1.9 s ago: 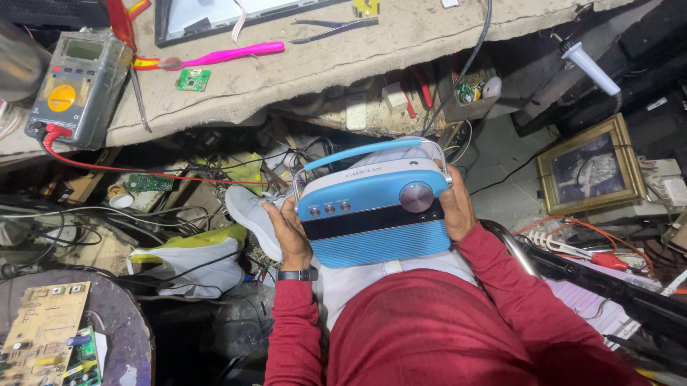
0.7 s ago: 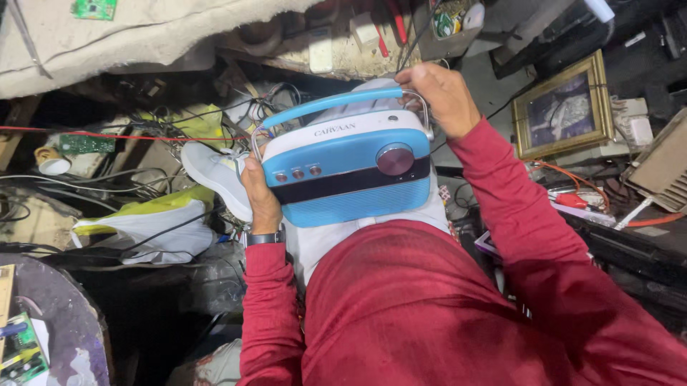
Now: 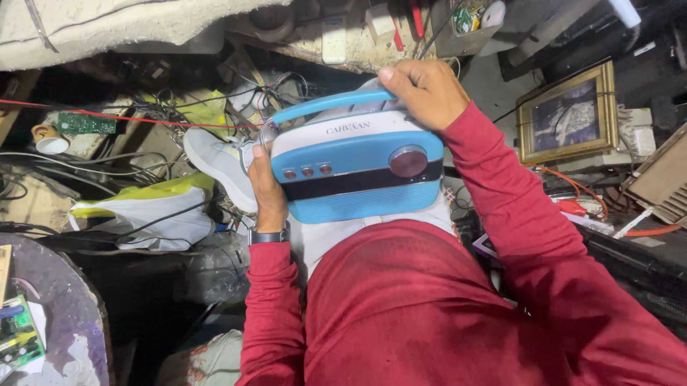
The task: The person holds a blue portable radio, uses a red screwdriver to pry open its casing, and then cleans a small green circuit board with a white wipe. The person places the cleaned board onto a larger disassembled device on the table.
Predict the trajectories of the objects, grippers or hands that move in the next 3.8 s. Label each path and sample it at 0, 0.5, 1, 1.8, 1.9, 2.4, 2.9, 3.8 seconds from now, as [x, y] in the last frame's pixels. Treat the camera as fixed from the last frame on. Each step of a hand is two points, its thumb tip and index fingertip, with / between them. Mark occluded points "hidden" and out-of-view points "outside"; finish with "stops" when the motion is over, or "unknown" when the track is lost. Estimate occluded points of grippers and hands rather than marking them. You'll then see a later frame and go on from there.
blue portable radio: [355, 167] [354, 153] [352, 147] [353, 152] [353, 153] [353, 150] [354, 150] [355, 156]
left hand: [253, 149]/[284, 140] [255, 132]/[285, 130] [257, 102]/[278, 108] [270, 89]/[276, 110] [271, 88]/[278, 113] [272, 90]/[279, 92] [270, 93]/[280, 108] [269, 94]/[283, 101]
right hand: [386, 76]/[392, 93] [387, 60]/[399, 76] [379, 62]/[383, 66] [386, 57]/[393, 72] [386, 57]/[395, 73] [374, 65]/[384, 68] [358, 72]/[370, 74] [353, 93]/[378, 83]

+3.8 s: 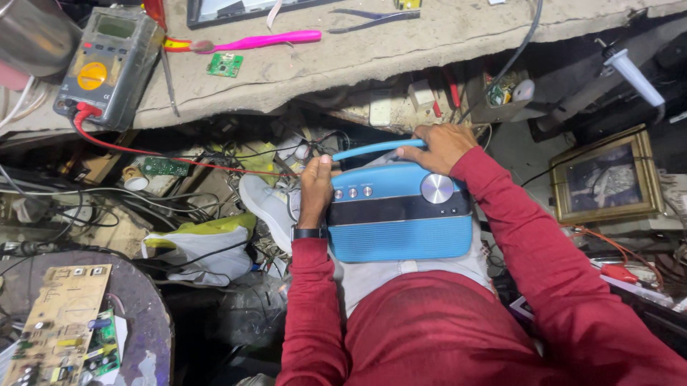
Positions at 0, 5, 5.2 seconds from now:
blue portable radio: [398, 209] [552, 180] [552, 180]
left hand: [326, 153]/[336, 158] [642, 32]/[638, 30] outside
right hand: [400, 154]/[422, 146] [513, 207]/[522, 214] [505, 193]/[510, 198]

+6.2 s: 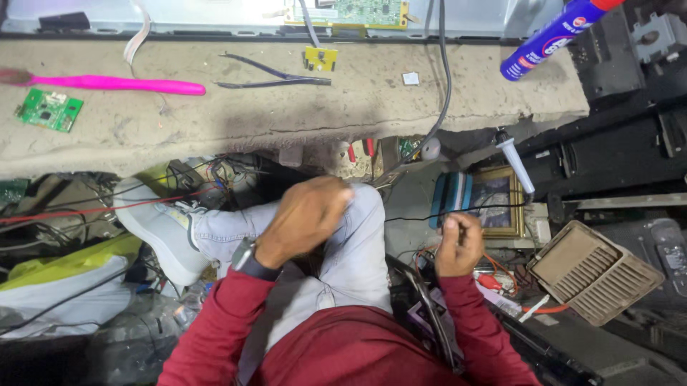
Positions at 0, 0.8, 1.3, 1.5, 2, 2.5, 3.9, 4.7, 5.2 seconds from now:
small green circuit board: [49, 109] [49, 109] [49, 109] [49, 109] [49, 109] [49, 109] [129, 295] hidden hidden
left hand: [347, 202]/[340, 202] [273, 188]/[259, 200] [263, 192]/[251, 207] [258, 202]/[256, 207] [290, 186]/[273, 196] [286, 207]/[275, 226] [152, 264]/outside [219, 367]/outside unknown
right hand: [451, 217]/[450, 216] [423, 97]/[425, 91] [185, 312]/[164, 289] [194, 278]/[182, 246] [436, 67]/[426, 97] [424, 66]/[423, 97] [406, 90]/[401, 108] unknown

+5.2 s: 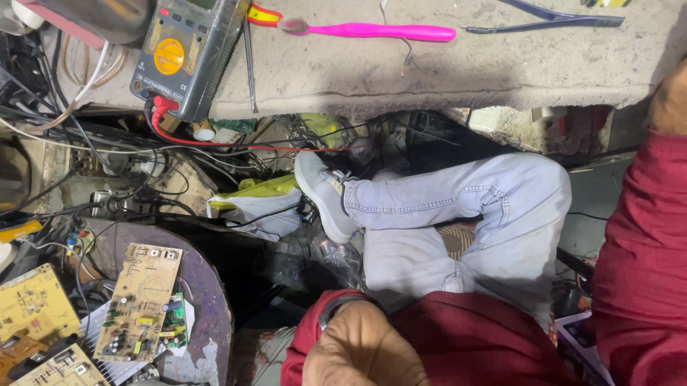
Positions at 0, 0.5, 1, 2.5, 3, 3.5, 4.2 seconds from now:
small green circuit board: hidden [430, 382] [413, 166] [468, 267] [468, 269] [439, 227] [415, 210]

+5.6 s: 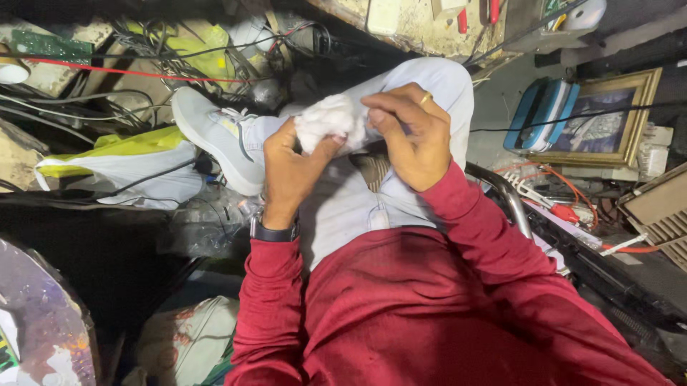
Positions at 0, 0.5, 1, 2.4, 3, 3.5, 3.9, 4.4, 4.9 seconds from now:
small green circuit board: hidden hidden hidden [349, 111] [341, 136] [334, 117] [327, 137] [320, 137] [316, 141]
large white cotton wad: [327, 122] [362, 152] [366, 4] hidden hidden hidden hidden hidden hidden
small white cotton wipe: hidden hidden [407, 128] [375, 126] [371, 149] [329, 139] [325, 146] [321, 146] [326, 158]
left hand: [337, 138]/[330, 122] [361, 161]/[358, 149] [353, 14]/[357, 30] [294, 88]/[330, 52] [312, 130]/[354, 109] [309, 133]/[337, 101] [309, 135]/[335, 102] [302, 139]/[327, 105] [293, 139]/[321, 104]
right hand: [374, 117]/[370, 102] [399, 98]/[401, 91] [427, 118]/[433, 105] [370, 131]/[366, 116] [367, 139]/[362, 139] [335, 146]/[332, 129] [330, 143]/[328, 132] [314, 145]/[319, 136] [324, 153]/[331, 143]

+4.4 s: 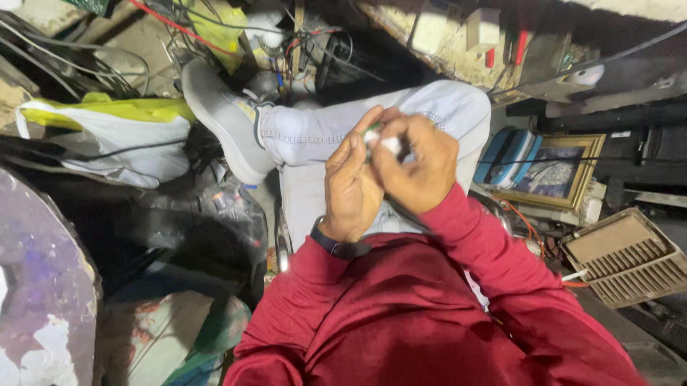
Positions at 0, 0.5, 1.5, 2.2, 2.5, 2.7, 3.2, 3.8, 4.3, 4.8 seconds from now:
small green circuit board: [371, 135] [366, 139] [371, 144] [363, 165] [362, 148] [362, 157] [363, 152] [352, 154] [353, 157] [358, 160]
small white cotton wipe: [384, 143] [381, 155] [370, 143] [363, 153] [363, 155] [363, 156] [360, 166] [363, 162] [370, 144] [373, 148]
left hand: [356, 134]/[382, 106] [346, 132]/[377, 104] [315, 150]/[382, 113] [333, 169]/[379, 131] [323, 167]/[372, 130] [314, 164]/[376, 127] [300, 162]/[375, 127] [307, 184]/[359, 127] [314, 170]/[359, 125] [310, 165]/[364, 124]
right hand: [376, 140]/[387, 132] [378, 151]/[390, 141] [378, 157]/[376, 148] [374, 160]/[380, 160] [371, 176]/[373, 169] [372, 166]/[378, 164] [364, 166]/[380, 170] [359, 158]/[386, 162] [362, 149]/[391, 151] [363, 157]/[389, 158]

